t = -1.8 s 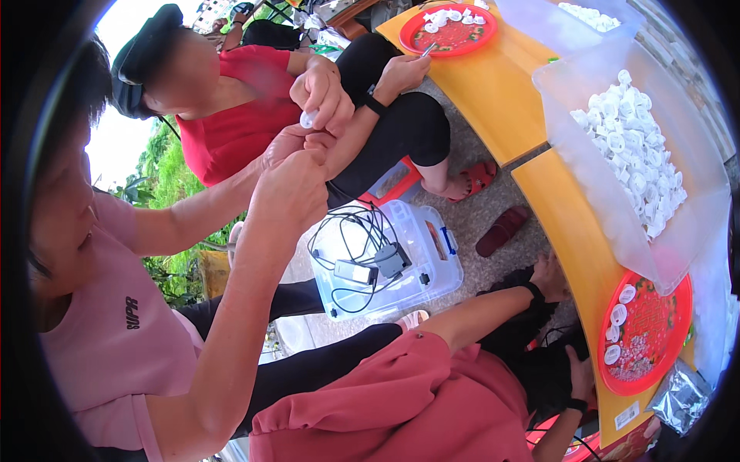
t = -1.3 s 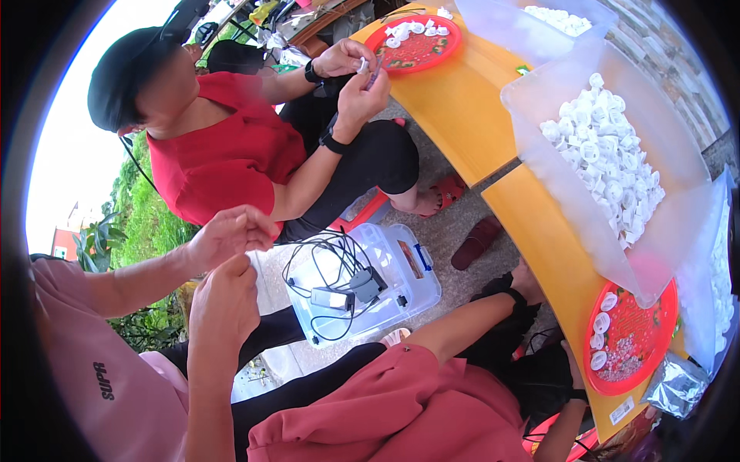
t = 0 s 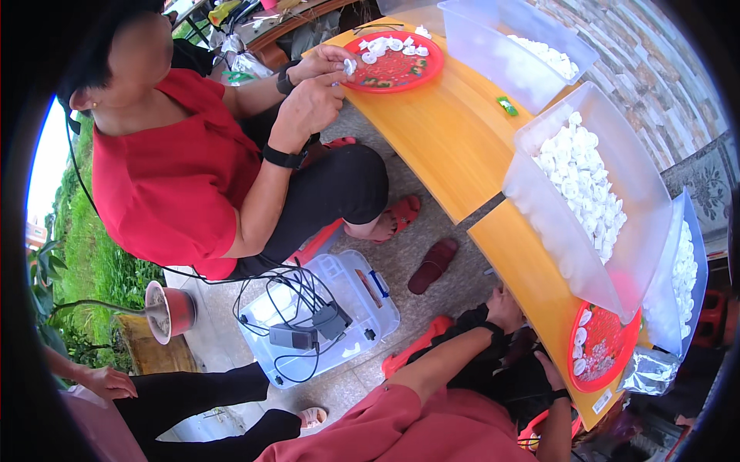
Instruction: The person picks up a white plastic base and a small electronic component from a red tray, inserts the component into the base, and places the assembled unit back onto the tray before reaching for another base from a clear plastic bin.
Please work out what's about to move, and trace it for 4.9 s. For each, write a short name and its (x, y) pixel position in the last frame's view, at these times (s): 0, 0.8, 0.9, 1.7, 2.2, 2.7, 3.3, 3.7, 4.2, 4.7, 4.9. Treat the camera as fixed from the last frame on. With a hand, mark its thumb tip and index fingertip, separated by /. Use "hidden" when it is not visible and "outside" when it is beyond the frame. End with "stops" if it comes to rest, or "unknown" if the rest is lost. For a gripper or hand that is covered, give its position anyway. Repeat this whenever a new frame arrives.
left hand: (524, 313)/(528, 290) (522, 317)/(526, 293) (521, 317)/(524, 294) (521, 317)/(524, 293) (522, 315)/(526, 293) (522, 312)/(525, 291) (522, 312)/(524, 291) (453, 260)/(455, 256) (395, 140)/(370, 111) (441, 284)/(439, 270) (460, 320)/(466, 302)

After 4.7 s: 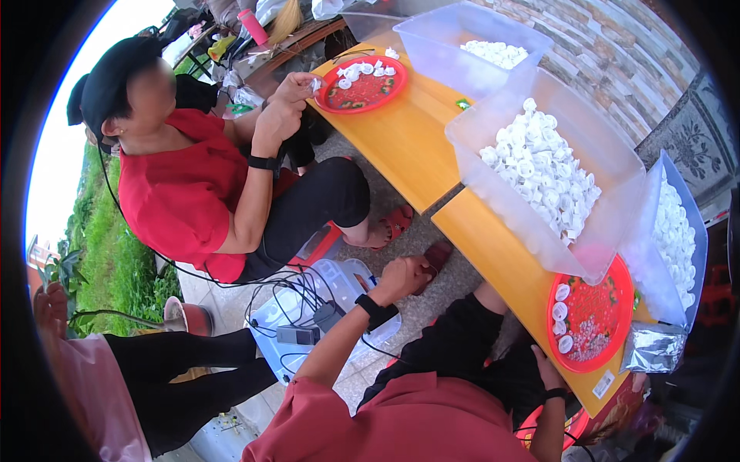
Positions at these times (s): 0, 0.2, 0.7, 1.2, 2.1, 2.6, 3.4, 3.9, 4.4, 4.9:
white round plastic base: (316, 84) (316, 84) (316, 84) (306, 102) (530, 323) (523, 327) (442, 234) (416, 199) (409, 190) (401, 181)
left hand: (425, 278)/(424, 266) (448, 311)/(452, 294) (325, 111)/(309, 106) (313, 100)/(302, 106) (504, 318)/(507, 310) (473, 303)/(486, 289) (423, 241)/(430, 228) (403, 208)/(424, 202) (383, 213)/(401, 197) (346, 215)/(362, 206)
right hand: (539, 348)/(553, 334) (532, 348)/(552, 333) (534, 348)/(552, 336) (522, 363)/(534, 349) (520, 320)/(520, 310) (517, 313)/(518, 306) (455, 269)/(455, 250) (430, 221)/(422, 203) (355, 216)/(365, 164) (304, 228)/(310, 193)

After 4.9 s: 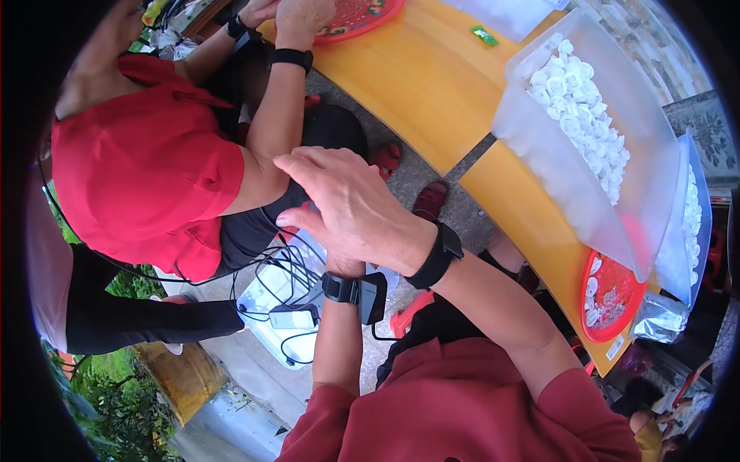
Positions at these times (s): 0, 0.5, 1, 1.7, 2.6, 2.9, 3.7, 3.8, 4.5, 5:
white round plastic base: (422, 139) (412, 127) (410, 121) (403, 123) (411, 122) (409, 123) (405, 122) (404, 123) (480, 172) (487, 246)
left hand: (337, 176)/(357, 163) (391, 127)/(417, 121) (385, 121)/(412, 105) (386, 124)/(412, 109) (389, 123)/(416, 107) (390, 125)/(412, 106) (386, 124)/(410, 105) (386, 124)/(410, 106) (433, 171)/(476, 146) (455, 245)/(492, 225)
right hand: (288, 216)/(287, 163) (432, 166)/(425, 139) (436, 160)/(422, 128) (424, 169)/(414, 129) (423, 185)/(431, 133) (430, 180)/(433, 131) (430, 180)/(432, 131) (430, 196)/(434, 146) (528, 278)/(545, 277) (552, 346)/(561, 333)

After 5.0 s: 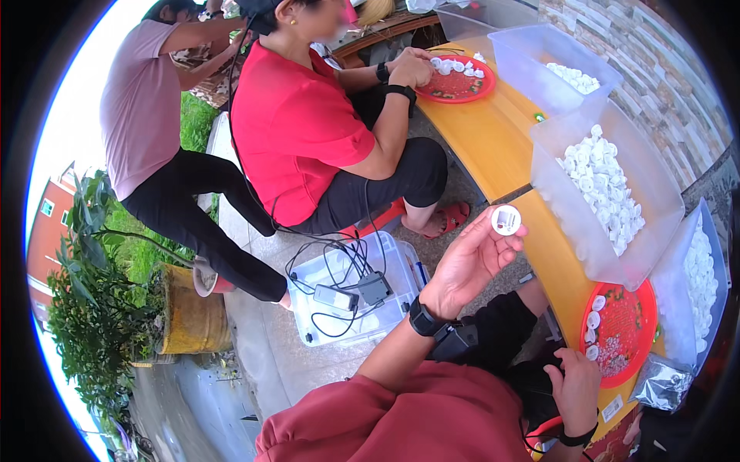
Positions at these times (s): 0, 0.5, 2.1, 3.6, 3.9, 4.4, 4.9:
white round plastic base: (505, 219) (518, 229) (533, 237) (535, 236) (534, 234) (505, 186) (562, 27)
left hand: (485, 211)/(510, 208) (497, 221)/(522, 222) (521, 229)/(536, 218) (521, 227)/(539, 219) (519, 225)/(539, 217) (491, 178)/(510, 182) (560, 20)/(558, 23)
right hand: (552, 369)/(563, 357) (554, 421)/(565, 404) (543, 395)/(570, 378) stops

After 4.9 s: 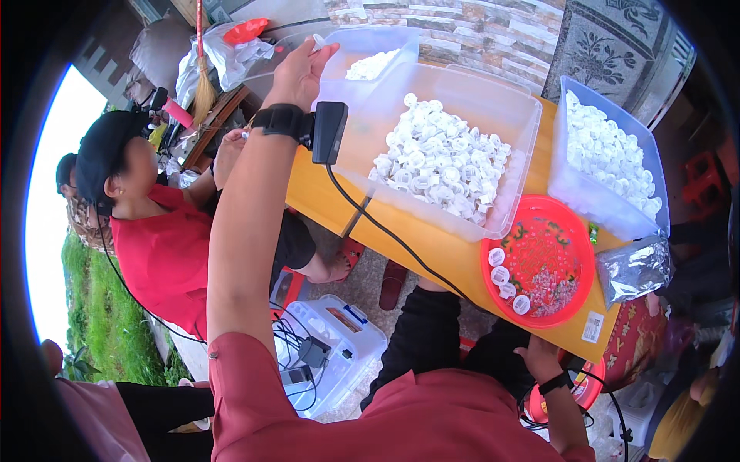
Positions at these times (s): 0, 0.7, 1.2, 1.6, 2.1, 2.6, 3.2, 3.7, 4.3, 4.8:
small LED with wire leads: hidden hidden hidden hidden hidden hidden hidden (540, 304) (531, 318) (550, 306)
left hand: (311, 38)/(315, 40) (455, 278)/(455, 275) (512, 279)/(517, 267) (531, 261)/(532, 255) (524, 268)/(527, 260) (528, 260)/(526, 259) (523, 266)/(522, 262) (529, 303)/(528, 298) (524, 324)/(521, 322) (515, 307)/(519, 296)
right hand: (517, 354)/(534, 326) (524, 374)/(532, 365) (581, 332)/(583, 332) (591, 332)/(593, 331) (618, 363)/(621, 358) (647, 360)/(645, 356) (578, 314)/(581, 312) (550, 312)/(552, 299) (537, 327)/(538, 317) (556, 312)/(560, 306)

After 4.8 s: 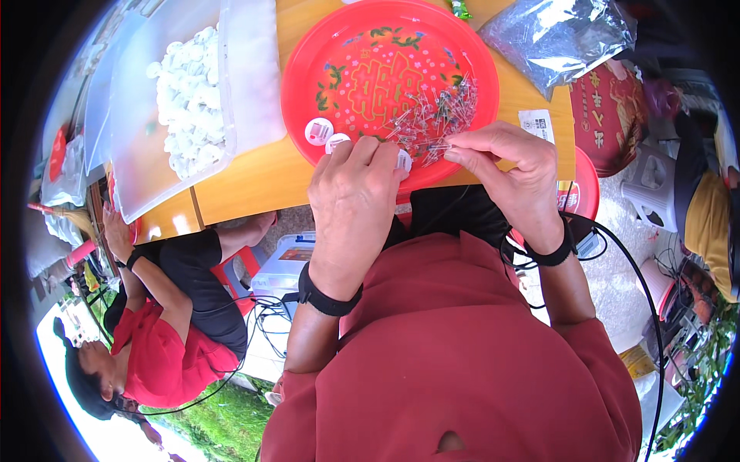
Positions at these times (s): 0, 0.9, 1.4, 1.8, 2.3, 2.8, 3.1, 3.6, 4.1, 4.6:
white round plastic base: (401, 163) (413, 161) (404, 147) (398, 146) (397, 151) (407, 178) (401, 180) (399, 183) (404, 157) (403, 158)
small LED with wire leads: (439, 147) (416, 146) (420, 140) (413, 146) (412, 150) (409, 152) (409, 158) (408, 162) (420, 158) (417, 158)
left hand: (395, 172)/(388, 157) (404, 165)/(417, 145) (410, 162)/(409, 141) (402, 162)/(395, 145) (399, 156)/(393, 137) (396, 160)/(403, 155) (389, 158)/(399, 156) (383, 159)/(399, 156) (411, 171)/(391, 137) (413, 174)/(394, 140)
right hand: (456, 151)/(456, 139) (430, 154)/(425, 144) (440, 147)/(433, 136) (436, 153)/(430, 140) (435, 154)/(431, 143) (433, 162)/(435, 156) (427, 168)/(429, 159) (425, 172)/(427, 158) (440, 166)/(448, 156) (435, 166)/(444, 154)

